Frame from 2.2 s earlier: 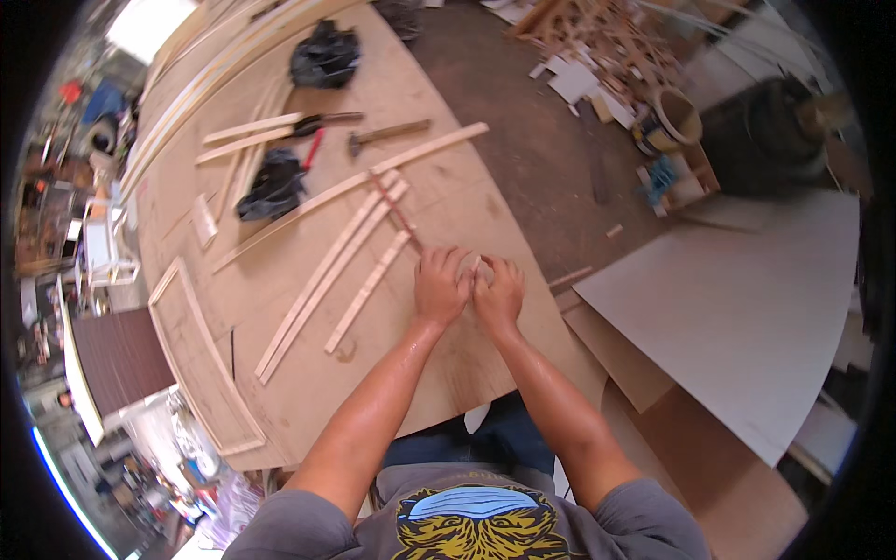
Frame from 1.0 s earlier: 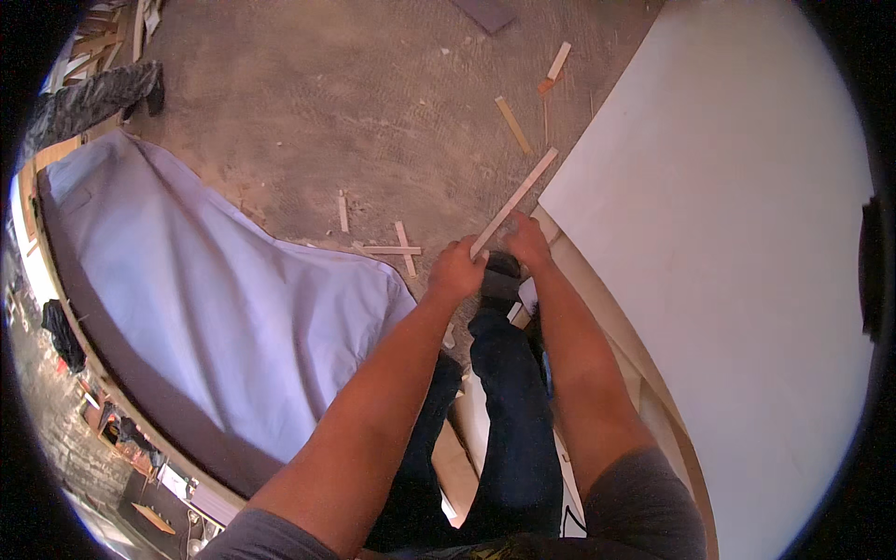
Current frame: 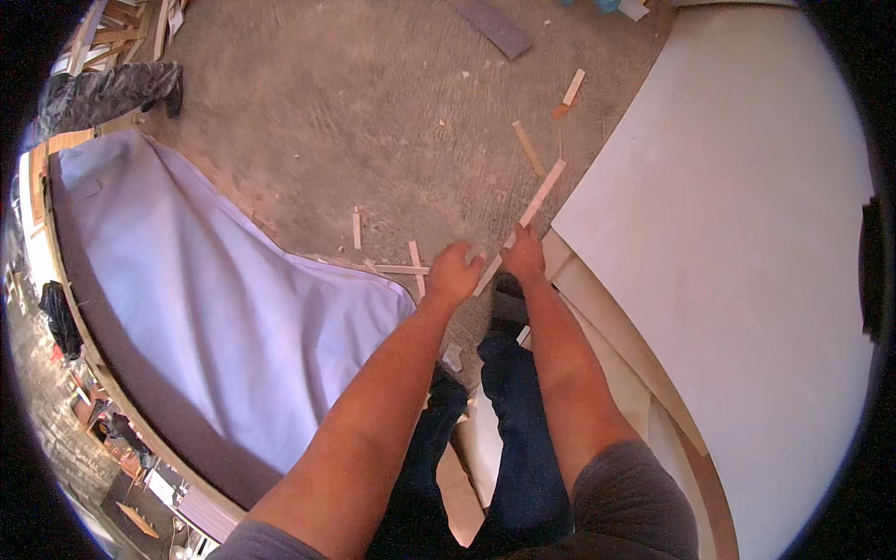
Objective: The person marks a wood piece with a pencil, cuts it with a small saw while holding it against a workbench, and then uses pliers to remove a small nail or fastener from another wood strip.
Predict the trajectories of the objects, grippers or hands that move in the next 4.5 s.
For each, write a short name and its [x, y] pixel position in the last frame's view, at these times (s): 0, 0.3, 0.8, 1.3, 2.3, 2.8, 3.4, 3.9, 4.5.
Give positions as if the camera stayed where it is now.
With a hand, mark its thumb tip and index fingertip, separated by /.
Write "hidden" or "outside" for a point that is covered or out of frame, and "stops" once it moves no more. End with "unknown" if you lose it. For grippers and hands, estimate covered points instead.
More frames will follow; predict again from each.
longer pale wood strip: [521, 227] [513, 220] [526, 214] [485, 280] outside outside hidden hidden hidden
shorter pale wood strip: [221, 493] [221, 493] [221, 493] [221, 493] [221, 493] [229, 514] outside outside outside
left hand: [483, 255]/[464, 243] [484, 251]/[469, 243] [474, 268]/[461, 252] [402, 322]/[383, 289] [274, 486]/[264, 478] [266, 497]/[263, 494] [201, 559]/[201, 551] outside unknown
right hand: [503, 251]/[518, 224] [499, 244]/[509, 216] [508, 244]/[517, 215] [508, 238]/[513, 165] [253, 539]/[244, 531] outside/[206, 554] outside unknown

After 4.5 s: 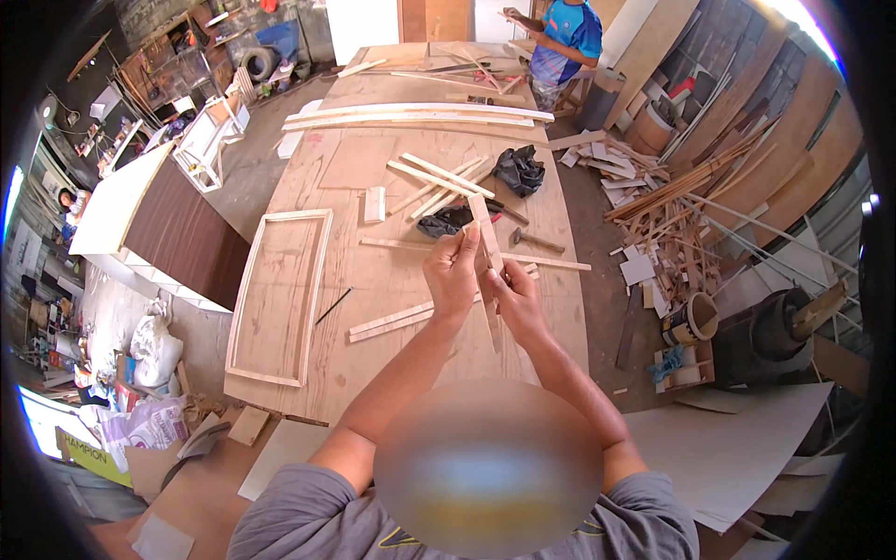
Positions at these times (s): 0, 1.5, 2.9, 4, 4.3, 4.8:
longer pale wood strip: [491, 255] [518, 246] [467, 300] [465, 309] stops
shorter pale wood strip: [483, 287] [483, 303] [440, 295] [437, 303] [439, 302] [432, 307]
left hand: [471, 229]/[475, 243] [475, 302]/[490, 315] [380, 280]/[433, 290] [381, 281]/[430, 303] [381, 275]/[426, 299] [349, 274]/[388, 299]
right hand: [490, 271]/[486, 270] [502, 273]/[518, 233] [485, 319]/[483, 288] [483, 326]/[481, 291] [483, 326]/[481, 291] [467, 325]/[467, 291]

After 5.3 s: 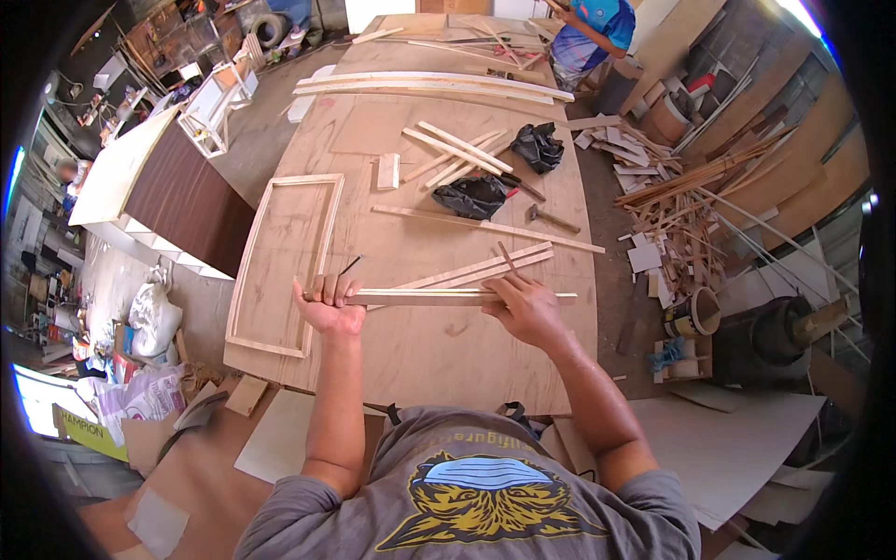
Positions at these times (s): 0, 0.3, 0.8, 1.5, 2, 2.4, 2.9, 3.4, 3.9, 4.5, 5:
longer pale wood strip: [445, 293] [424, 300] [414, 308] [443, 339] [395, 350] [372, 347] [351, 340] [336, 367] [332, 362] [410, 295] [505, 264]
shorter pale wood strip: [413, 300] [398, 305] [391, 309] [418, 346] [368, 360] [344, 364] [336, 354] [330, 380] [325, 377] [384, 311] [459, 274]
black pencil: [347, 269] [347, 269] [347, 269] [347, 269] [347, 269] [347, 269] [347, 269] [347, 269] [380, 271] [481, 209] [619, 245]
left hand: [294, 280]/[319, 300] [270, 279]/[301, 307] [267, 269]/[299, 306] [282, 327]/[322, 364] [247, 361]/[280, 391] [237, 369]/[251, 348] [349, 333]/[350, 347] [329, 364]/[336, 377] [327, 357]/[333, 370] [402, 290]/[394, 306] [511, 254]/[483, 268]
right hand: [485, 307]/[491, 286] [491, 317]/[492, 298] [480, 310]/[472, 314] [498, 346]/[501, 335] [457, 346]/[465, 334] [402, 339]/[413, 322] [362, 336]/[365, 326] [351, 296]/[345, 287] [383, 271]/[385, 265] [471, 208]/[473, 213] [576, 249]/[576, 245]

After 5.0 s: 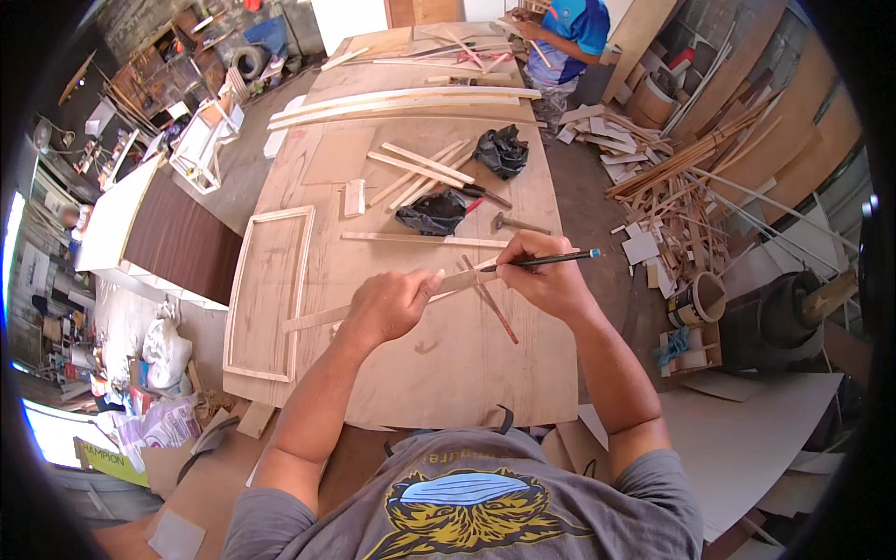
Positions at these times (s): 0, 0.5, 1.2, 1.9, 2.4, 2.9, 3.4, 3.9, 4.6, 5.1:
longer pale wood strip: [431, 290] [465, 286] [478, 289] [475, 285] [478, 284] [478, 285] [473, 287] [468, 290] [460, 289] [447, 295]
shorter pale wood strip: [391, 302] [420, 298] [432, 297] [430, 295] [431, 294] [432, 297] [428, 299] [423, 301] [414, 301] [401, 309]
black pencil: [543, 260] [577, 267] [589, 272] [586, 271] [585, 265] [587, 263] [578, 268] [572, 263] [562, 262] [544, 263]
left hand: [438, 279]/[419, 293] [470, 277]/[448, 289] [482, 279]/[463, 289] [480, 277]/[461, 287] [479, 275]/[463, 284] [482, 277]/[464, 287] [478, 281]/[462, 290] [473, 281]/[455, 291] [466, 281]/[448, 290] [451, 286]/[434, 298]
right hand: [503, 267]/[504, 263] [540, 271]/[542, 268] [552, 273]/[556, 270] [550, 269]/[557, 271] [550, 267]/[556, 266] [551, 272]/[556, 272] [544, 274]/[549, 273] [539, 271]/[541, 272] [529, 271]/[533, 272] [510, 272]/[515, 273]

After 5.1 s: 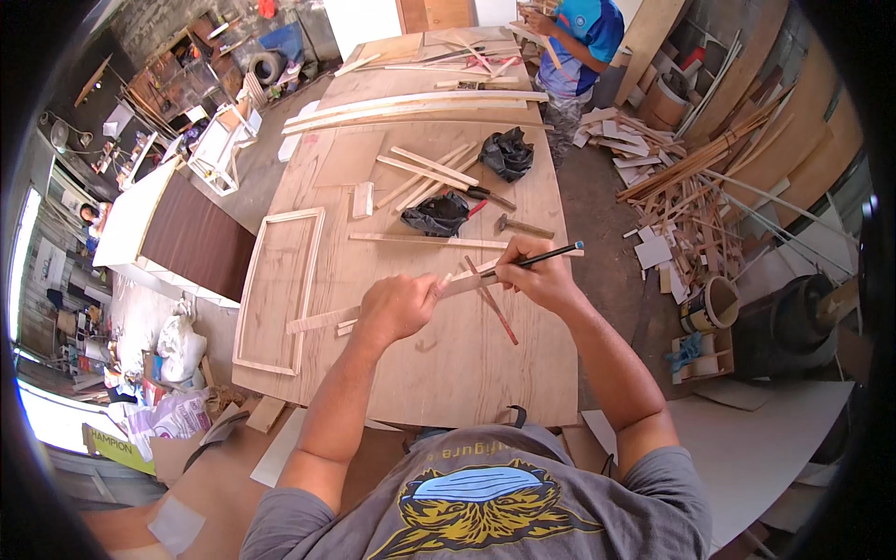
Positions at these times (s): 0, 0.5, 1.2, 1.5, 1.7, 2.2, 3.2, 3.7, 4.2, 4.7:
longer pale wood strip: [437, 291] [356, 320] [347, 323] [384, 313] [424, 319] [536, 326] [545, 322] stops
shorter pale wood strip: [393, 304] [339, 337] [333, 337] [367, 326] [406, 328] [513, 328] [520, 324] [516, 322] [502, 315] [502, 315]
black pencil: [532, 260] [439, 263] [398, 256] stops
reddish hacksaw blade: [491, 301] [491, 301] [491, 301] [494, 303] [520, 304] [605, 308] [589, 309] [603, 311] stops
left hand: [442, 282]/[426, 294] [356, 313]/[356, 326] [341, 318]/[343, 333] [385, 309]/[382, 323] [428, 311]/[420, 325] [552, 321]/[539, 327] [552, 320]/[545, 315] [545, 323]/[542, 315] [552, 303]/[541, 285] [555, 302]/[543, 283]
right hand: [499, 270]/[504, 270] [419, 274]/[428, 277] [437, 281]/[442, 286] [497, 306]/[508, 301] [521, 310]/[529, 311] [594, 314]/[600, 315] [564, 320]/[572, 319] [581, 321]/[589, 322] [581, 324]/[589, 324] [585, 323]/[593, 318]

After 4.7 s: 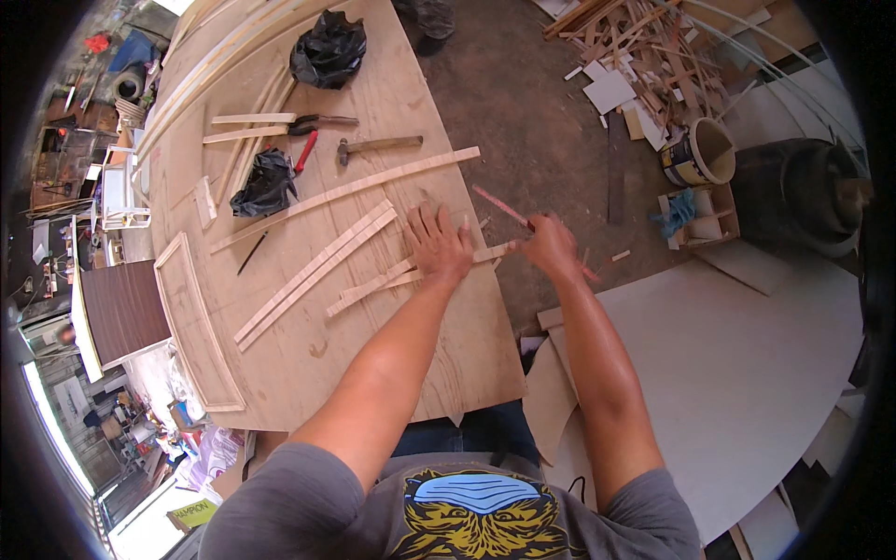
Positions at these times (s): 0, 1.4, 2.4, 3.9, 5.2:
reddish hacksaw blade: [536, 231] [500, 262] [498, 259] stops
left hand: [465, 225]/[440, 205] [479, 214]/[444, 201] [476, 213]/[447, 200] [474, 222]/[446, 206] [473, 224]/[445, 207]
right hand: [516, 246]/[528, 233] [506, 283]/[508, 262] [507, 294]/[507, 258] [507, 294]/[505, 262] [505, 286]/[503, 255]

